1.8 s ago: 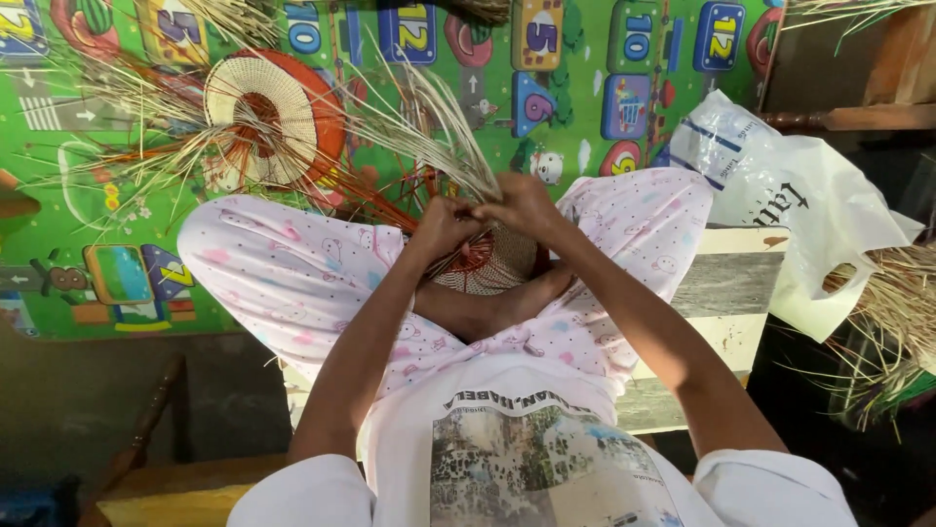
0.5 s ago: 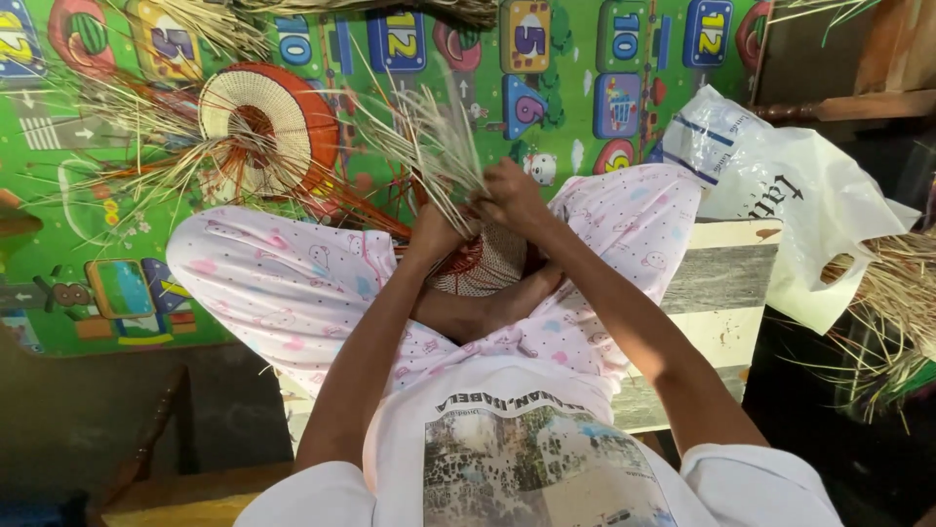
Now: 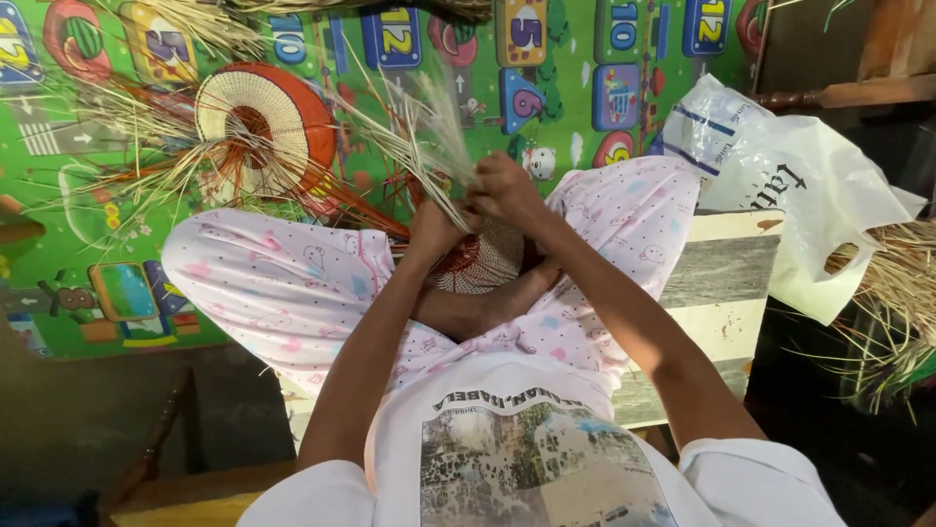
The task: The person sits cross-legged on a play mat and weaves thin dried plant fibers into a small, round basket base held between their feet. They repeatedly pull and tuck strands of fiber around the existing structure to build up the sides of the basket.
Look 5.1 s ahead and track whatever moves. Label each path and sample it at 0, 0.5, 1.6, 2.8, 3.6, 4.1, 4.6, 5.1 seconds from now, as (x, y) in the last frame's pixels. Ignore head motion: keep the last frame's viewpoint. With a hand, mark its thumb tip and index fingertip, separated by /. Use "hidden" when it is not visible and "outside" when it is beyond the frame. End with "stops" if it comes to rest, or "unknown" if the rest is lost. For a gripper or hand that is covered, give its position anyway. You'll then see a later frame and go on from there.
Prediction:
bunch of pale fiber strands: (427, 164) (430, 165) (449, 158) (450, 159) (444, 162) (442, 159) (445, 161) (451, 157)
left hand: (474, 216)/(466, 212) (480, 214)/(467, 211) (464, 219)/(465, 202) (472, 209)/(467, 199) (476, 207)/(468, 203) (477, 202)/(468, 202) (481, 193)/(471, 198) (484, 187)/(473, 197)
right hand: (469, 200)/(475, 191) (467, 196)/(470, 187) (490, 212)/(487, 210) (490, 208)/(497, 209) (485, 203)/(493, 198) (483, 182)/(487, 182) (490, 186)/(492, 187) (496, 202)/(499, 196)

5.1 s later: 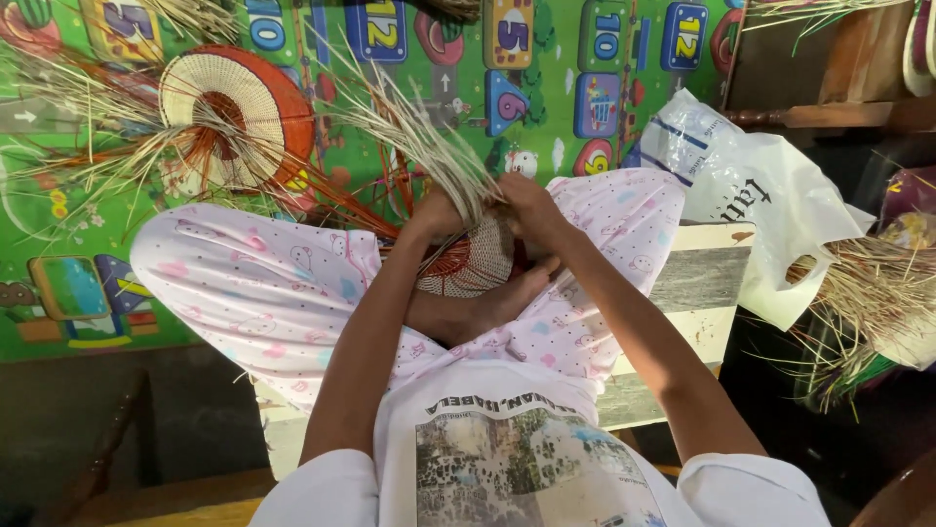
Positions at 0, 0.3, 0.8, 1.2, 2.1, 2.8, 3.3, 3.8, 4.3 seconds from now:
bunch of pale fiber strands: (443, 158) (434, 160) (431, 164) (432, 165) (430, 158) (432, 168) (433, 173) (437, 185) (494, 228)
left hand: (475, 190)/(463, 200) (471, 195)/(459, 205) (475, 202)/(458, 189) (480, 205)/(459, 203) (476, 204)/(459, 207) (390, 155)/(391, 161) (344, 111)/(344, 117) (267, 35)/(240, 31) (496, 192)/(489, 190)
right hand: (487, 205)/(491, 199) (481, 193)/(486, 190) (471, 188)/(472, 183) (468, 168)/(466, 173) (487, 193)/(484, 201) (480, 227)/(500, 213) (537, 265)/(534, 259) (613, 390)/(593, 388) (549, 247)/(530, 232)

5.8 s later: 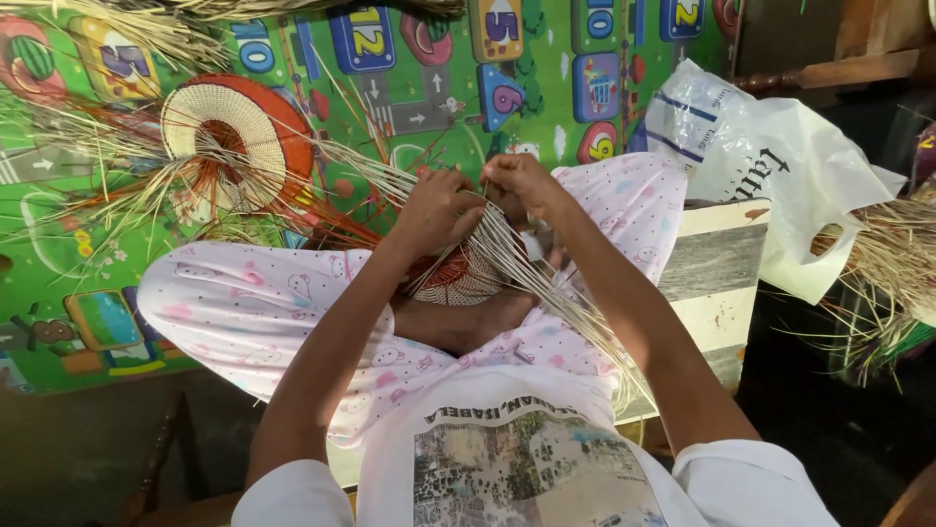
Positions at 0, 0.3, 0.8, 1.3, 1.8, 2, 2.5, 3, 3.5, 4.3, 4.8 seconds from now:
small partly woven basket: (465, 265) (471, 266) (470, 269) (471, 269) (468, 268) (463, 270) (466, 278) (443, 289) (455, 288) (456, 289) (463, 291)
bunch of pale fiber strands: (494, 237) (503, 247) (496, 242) (495, 240) (495, 241) (493, 240) (482, 236) (423, 201) (429, 203) (468, 210) (468, 210)
left hand: (483, 209)/(482, 203) (484, 194)/(470, 201) (470, 191)/(459, 187) (470, 205)/(456, 196) (469, 201)/(454, 196) (477, 207)/(463, 183) (435, 262)/(438, 279) (386, 237)/(386, 243) (437, 274)/(436, 271) (386, 292)/(380, 294) (209, 299)/(225, 304)
right hand: (483, 177)/(483, 183) (478, 201)/(478, 208) (486, 201)/(488, 208) (480, 184)/(483, 192) (470, 167)/(474, 181) (483, 170)/(481, 180) (479, 205)/(479, 202) (447, 241)/(440, 242) (447, 242)/(450, 238) (442, 310)/(436, 295) (445, 314)/(447, 304)

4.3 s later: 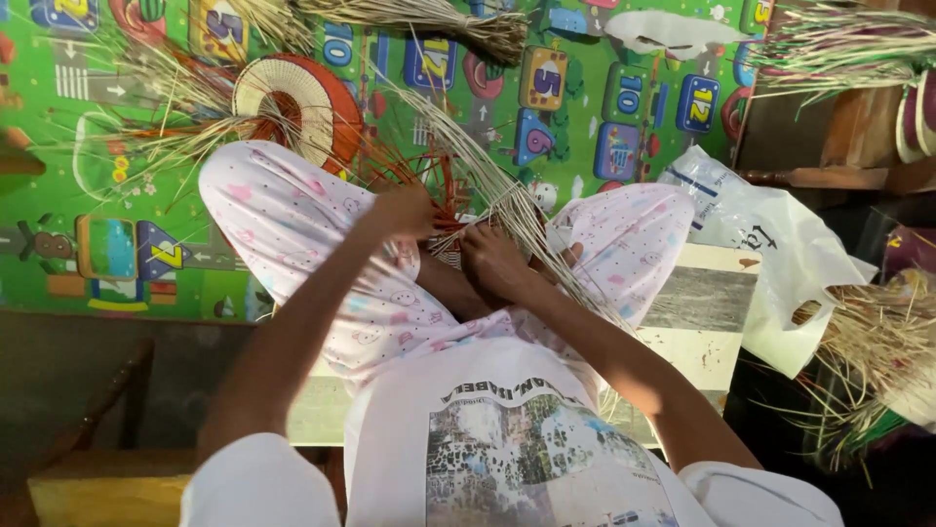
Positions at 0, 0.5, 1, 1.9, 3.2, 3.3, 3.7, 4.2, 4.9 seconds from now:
small partly woven basket: (480, 243) (486, 246) (477, 235) (483, 220) stops
bunch of pale fiber strands: (494, 187) (494, 187) (485, 179) (483, 165) (471, 133) (463, 140) (463, 146) (462, 146) (472, 149)
left hand: (418, 229)/(411, 232) (299, 142)/(305, 158) (383, 342)/(370, 359) (479, 183)/(481, 185) (485, 195)/(483, 195) (483, 196)/(483, 197) (489, 194)/(488, 196) (492, 187)/(483, 192) (503, 172)/(491, 174)
right hand: (463, 260)/(461, 245) (465, 262)/(469, 255) (494, 180)/(490, 180) (490, 185)/(484, 185) (480, 166)/(485, 161) (489, 194)/(498, 186) (487, 179)/(494, 176) (487, 174)/(499, 167) (500, 185)/(505, 180)

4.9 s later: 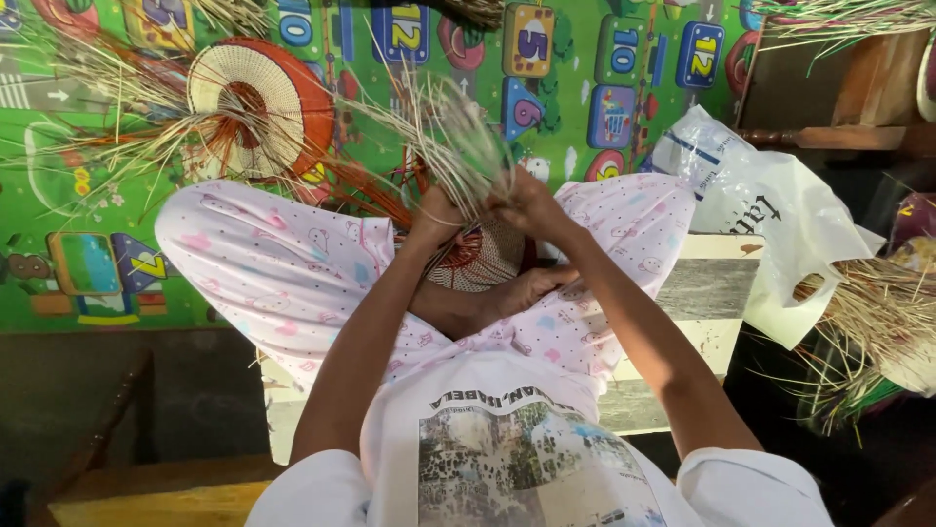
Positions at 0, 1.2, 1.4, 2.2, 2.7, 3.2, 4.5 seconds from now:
right hand: (486, 212)/(491, 206) (494, 211)/(495, 204) (469, 191)/(478, 185) (477, 187)/(481, 181) (495, 193)/(499, 193) (501, 196)/(503, 190) (493, 187)/(500, 187)

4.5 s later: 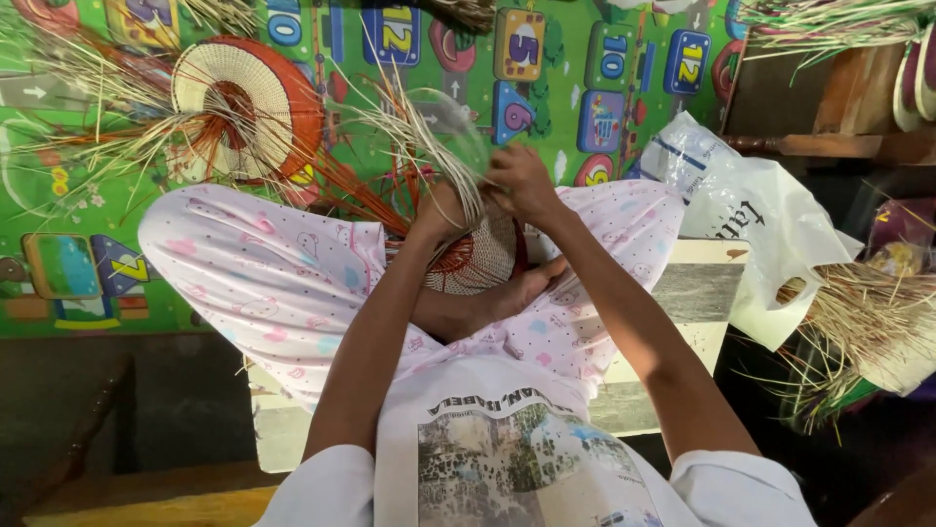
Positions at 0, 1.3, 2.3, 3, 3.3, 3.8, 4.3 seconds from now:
small partly woven basket: (472, 255) (472, 255) (465, 264) (459, 263) (453, 268) (457, 274) (457, 281)
bunch of pale fiber strands: (443, 161) (442, 161) (435, 145) (431, 175) (430, 188) (467, 212) (483, 223)
left hand: (487, 205)/(469, 193) (489, 204)/(471, 198) (447, 179)/(437, 189) (363, 121)/(359, 135) (328, 108)/(327, 116) (314, 116)/(253, 116) (510, 331)/(498, 315)
right hand: (483, 189)/(490, 189) (484, 188)/(486, 184) (456, 207)/(467, 197) (541, 274)/(547, 280) (573, 317)/(574, 318) (643, 461)/(628, 463) (509, 212)/(502, 206)

